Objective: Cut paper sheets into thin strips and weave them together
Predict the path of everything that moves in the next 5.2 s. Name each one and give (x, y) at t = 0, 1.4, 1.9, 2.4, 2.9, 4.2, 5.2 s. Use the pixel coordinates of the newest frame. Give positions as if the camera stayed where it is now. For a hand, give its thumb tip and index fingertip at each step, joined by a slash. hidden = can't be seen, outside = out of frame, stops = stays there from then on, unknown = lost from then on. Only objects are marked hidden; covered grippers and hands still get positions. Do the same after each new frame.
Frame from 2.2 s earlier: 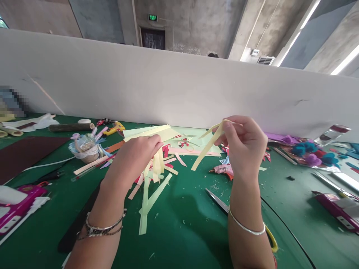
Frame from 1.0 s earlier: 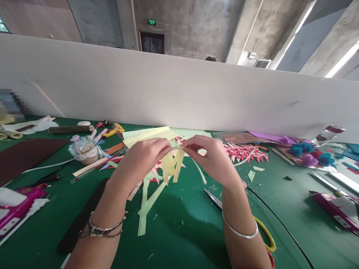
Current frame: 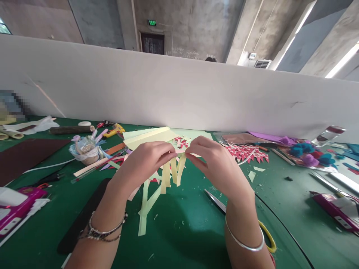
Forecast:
bundle of interlaced yellow paper strips: (168, 171) (172, 174) (173, 175) (172, 175) (171, 175) (173, 167) (175, 169)
folded yellow paper strip: (181, 166) (178, 174) (180, 175) (176, 175) (175, 175) (180, 167) (182, 169)
left hand: (177, 153)/(170, 162) (177, 155)/(176, 160) (177, 156)/(176, 161) (177, 155)/(174, 162) (176, 155)/(175, 161) (174, 151)/(179, 148) (178, 153)/(174, 160)
right hand: (191, 154)/(187, 160) (184, 153)/(182, 157) (185, 153)/(183, 157) (184, 154)/(182, 160) (182, 156)/(179, 163) (189, 149)/(184, 155) (186, 151)/(183, 156)

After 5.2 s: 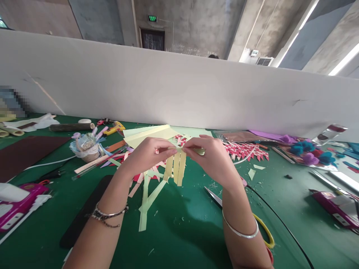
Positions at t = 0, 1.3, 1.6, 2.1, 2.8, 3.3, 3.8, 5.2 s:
bundle of interlaced yellow paper strips: (175, 166) (177, 170) (179, 168) (193, 189) (189, 237) (185, 231) (182, 226) (184, 229)
folded yellow paper strip: (182, 166) (184, 170) (186, 168) (199, 189) hidden hidden hidden hidden
left hand: (179, 150)/(175, 158) (181, 151)/(169, 160) (181, 150)/(170, 162) (185, 177)/(177, 191) (157, 239)/(165, 237) (161, 252)/(170, 235) (159, 250)/(169, 238) (160, 268)/(169, 237)
right hand: (186, 148)/(183, 154) (186, 146)/(184, 151) (189, 148)/(187, 153) (202, 166)/(200, 175) (168, 213)/(174, 223) (163, 213)/(163, 217) (185, 235)/(183, 231) (192, 232)/(193, 239)

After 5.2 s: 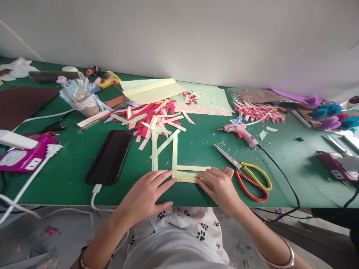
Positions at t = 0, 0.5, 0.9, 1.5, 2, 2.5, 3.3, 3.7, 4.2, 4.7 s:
bundle of interlaced yellow paper strips: (191, 175) (192, 175) (191, 173) (191, 175) (190, 175) (191, 175) (199, 178) (197, 178) (201, 185) (201, 185)
left hand: (171, 199)/(177, 180) (170, 200)/(177, 180) (178, 205)/(180, 181) (178, 206)/(179, 181) (180, 207)/(178, 182) (181, 208)/(178, 182) (179, 211)/(178, 181) (179, 212)/(180, 181) (178, 214)/(179, 182) (180, 191)/(180, 180)
right hand: (199, 177)/(199, 182) (200, 176)/(198, 172) (197, 174)/(193, 166) (187, 169)/(182, 169) (184, 167)/(186, 169) (192, 162)/(187, 169) (175, 200)/(175, 172) (194, 201)/(201, 172) (197, 180)/(191, 164) (164, 138)/(162, 140)

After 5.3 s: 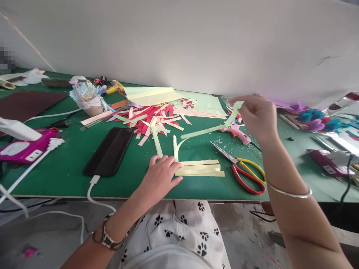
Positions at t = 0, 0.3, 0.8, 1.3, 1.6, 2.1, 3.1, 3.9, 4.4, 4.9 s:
long light green paper strip: (223, 126) (249, 116) (230, 125) (215, 138) (208, 120) (224, 130) (252, 147) (190, 143) stops
left hand: (180, 176)/(180, 171) (179, 174)/(180, 172) (180, 174)/(182, 168) (223, 155)/(228, 138) (207, 127)/(216, 135) (212, 145)/(234, 124) (193, 172)/(194, 167) (184, 175)/(186, 172) (194, 175)/(183, 172) (182, 169)/(182, 170)
right hand: (240, 106)/(230, 107) (255, 113)/(251, 109) (244, 143)/(241, 133) (263, 168)/(254, 139) (239, 139)/(235, 131) (216, 143)/(205, 161) (249, 168)/(248, 168) (207, 170)/(201, 163) (213, 165)/(206, 172) (209, 171)/(209, 162)

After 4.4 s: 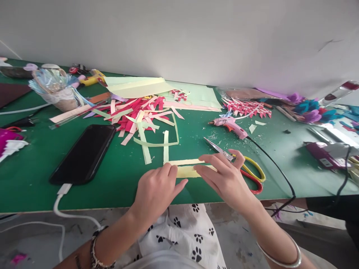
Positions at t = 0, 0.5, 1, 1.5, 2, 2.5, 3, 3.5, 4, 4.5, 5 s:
bundle of interlaced yellow paper strips: (187, 169) (188, 171) (186, 168) (187, 169) (182, 175) (182, 169) stops
left hand: (185, 178)/(172, 175) (169, 172)/(170, 173) (167, 171)/(167, 174) (167, 172)/(170, 166) (173, 173)/(167, 176) (169, 167)/(168, 170) (170, 167)/(168, 173) (171, 167)/(167, 175) (173, 165)/(167, 160) (175, 164)/(166, 160) (173, 162)/(163, 177)
right hand: (206, 167)/(198, 174) (201, 173)/(201, 162) (205, 167)/(199, 166) (195, 159)/(185, 156) (177, 164)/(163, 167) (198, 160)/(194, 153) (198, 158)/(201, 159) (202, 152)/(194, 156) (201, 149)/(182, 154) (194, 150)/(189, 169) (183, 154)/(178, 173)

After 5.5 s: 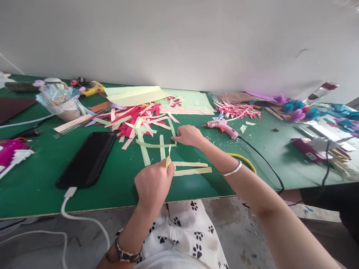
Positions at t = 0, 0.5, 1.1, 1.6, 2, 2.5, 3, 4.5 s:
bundle of interlaced yellow paper strips: (179, 167) (178, 167) (176, 167) (179, 168) (184, 164) (187, 167) (187, 168) (191, 166)
long light green paper strip: (174, 143) (186, 138) (189, 169) (189, 183) (183, 187) (188, 192) (191, 192) (188, 188)
left hand: (168, 162)/(162, 179) (167, 162)/(161, 177) (168, 161)/(162, 177) (169, 162)/(161, 179) (181, 168)/(168, 168) (172, 175)/(174, 172) (171, 174)/(175, 174) (183, 172)/(186, 167)
right hand: (174, 139)/(180, 139) (185, 133)/(185, 129) (192, 173)/(188, 172) (194, 182)/(183, 187) (187, 187)/(178, 189) (188, 188)/(180, 191) (189, 188)/(182, 189) (189, 180)/(182, 183)

